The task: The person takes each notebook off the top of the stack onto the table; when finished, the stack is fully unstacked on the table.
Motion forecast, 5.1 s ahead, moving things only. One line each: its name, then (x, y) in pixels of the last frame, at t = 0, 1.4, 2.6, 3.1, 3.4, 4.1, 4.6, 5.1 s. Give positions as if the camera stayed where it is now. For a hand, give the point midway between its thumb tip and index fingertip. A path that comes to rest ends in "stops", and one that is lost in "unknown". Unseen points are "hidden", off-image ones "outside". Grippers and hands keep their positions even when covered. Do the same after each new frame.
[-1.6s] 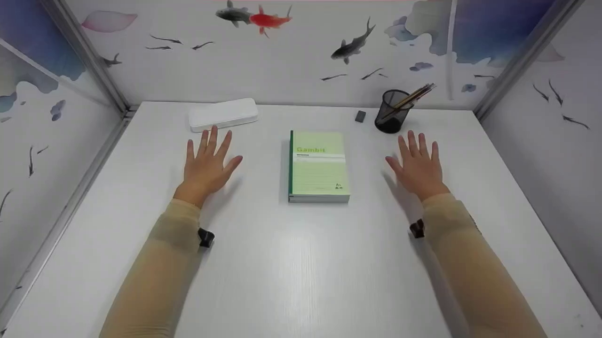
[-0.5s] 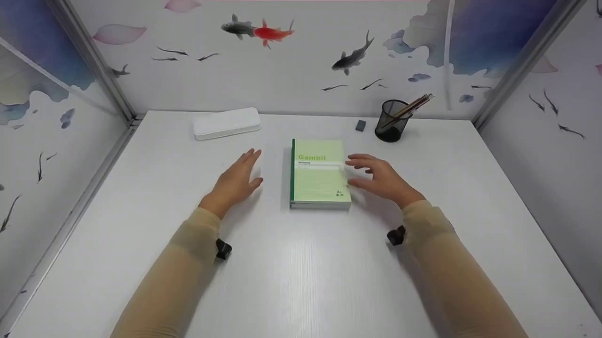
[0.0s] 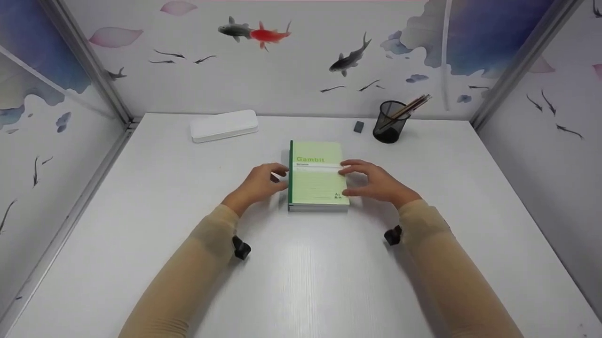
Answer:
green Gambit notebook: (318, 172) (311, 172) (253, 169) (253, 173) stops
left hand: (293, 178) (288, 177) (232, 174) (235, 182) (235, 184) (262, 185) (295, 184) (296, 186)

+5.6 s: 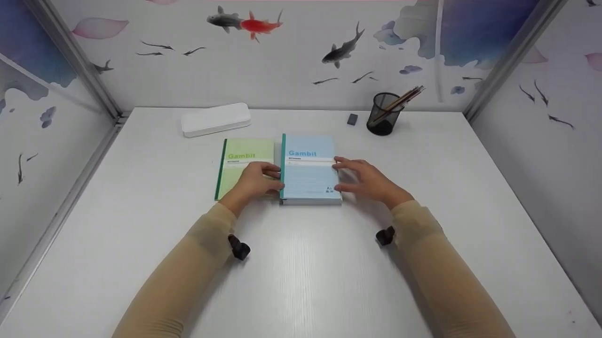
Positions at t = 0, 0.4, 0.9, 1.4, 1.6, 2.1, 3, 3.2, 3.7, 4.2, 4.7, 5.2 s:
blue Gambit notebook: (309, 166) (304, 164) (296, 166) (253, 158) (226, 157) (181, 163) (184, 175) stops
left hand: (287, 179) (282, 174) (272, 172) (228, 169) (201, 171) (160, 176) (167, 190) (166, 191) (213, 176) (274, 177) (292, 186) (291, 187)

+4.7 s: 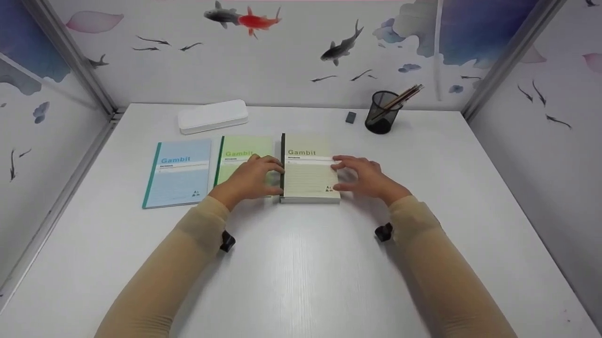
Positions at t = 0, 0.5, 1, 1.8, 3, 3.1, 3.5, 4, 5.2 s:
beige Gambit notebook: (309, 165) (309, 165) (310, 165) (324, 167) (377, 169) (375, 169) (374, 174) stops
right hand: (337, 179) (339, 168) (338, 169) (355, 165) (406, 168) (404, 168) (399, 174) (393, 181) (339, 168)

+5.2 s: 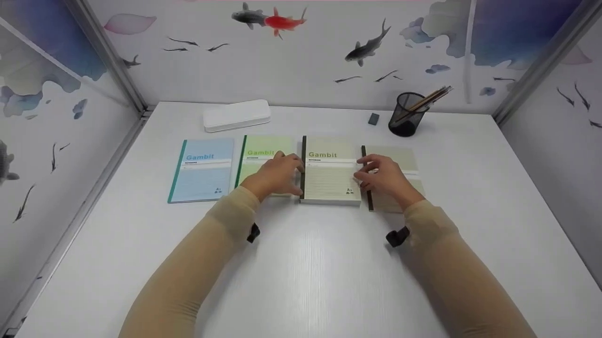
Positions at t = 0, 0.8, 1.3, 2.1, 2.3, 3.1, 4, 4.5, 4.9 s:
beige Gambit notebook: (331, 167) (331, 167) (334, 167) (343, 171) (352, 173) (413, 171) (465, 179) (461, 179) (460, 179)
right hand: (360, 170) (358, 172) (360, 171) (375, 169) (383, 171) (444, 173) (493, 177) (487, 179) (478, 186)

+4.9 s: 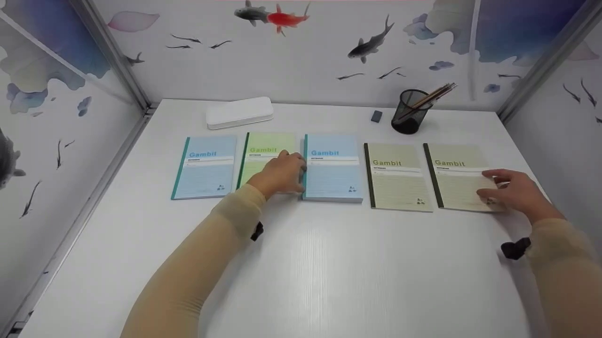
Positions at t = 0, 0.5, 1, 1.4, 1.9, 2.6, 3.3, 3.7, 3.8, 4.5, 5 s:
blue Gambit notebook: (333, 166) (333, 166) (333, 166) (333, 166) (333, 166) (333, 166) (334, 166) (336, 167) (337, 166) (342, 172) (345, 183)
right hand: (482, 184) (479, 185) (428, 181) (388, 182) (366, 172) (360, 173) (362, 173) (365, 170) (366, 170) (375, 177) (378, 188)

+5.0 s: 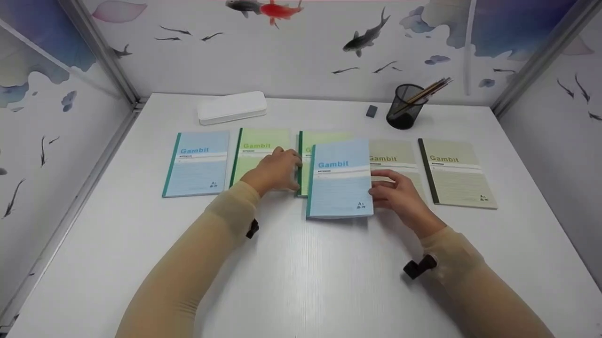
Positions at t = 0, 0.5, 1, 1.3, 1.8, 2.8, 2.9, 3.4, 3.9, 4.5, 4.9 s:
blue Gambit notebook: (340, 179) (342, 195) (342, 213) (339, 228) (339, 240) (334, 245) stops
right hand: (374, 184) (376, 200) (376, 217) (374, 231) (373, 245) (361, 251) (360, 252) (361, 253) (359, 225) (363, 181) (358, 164)

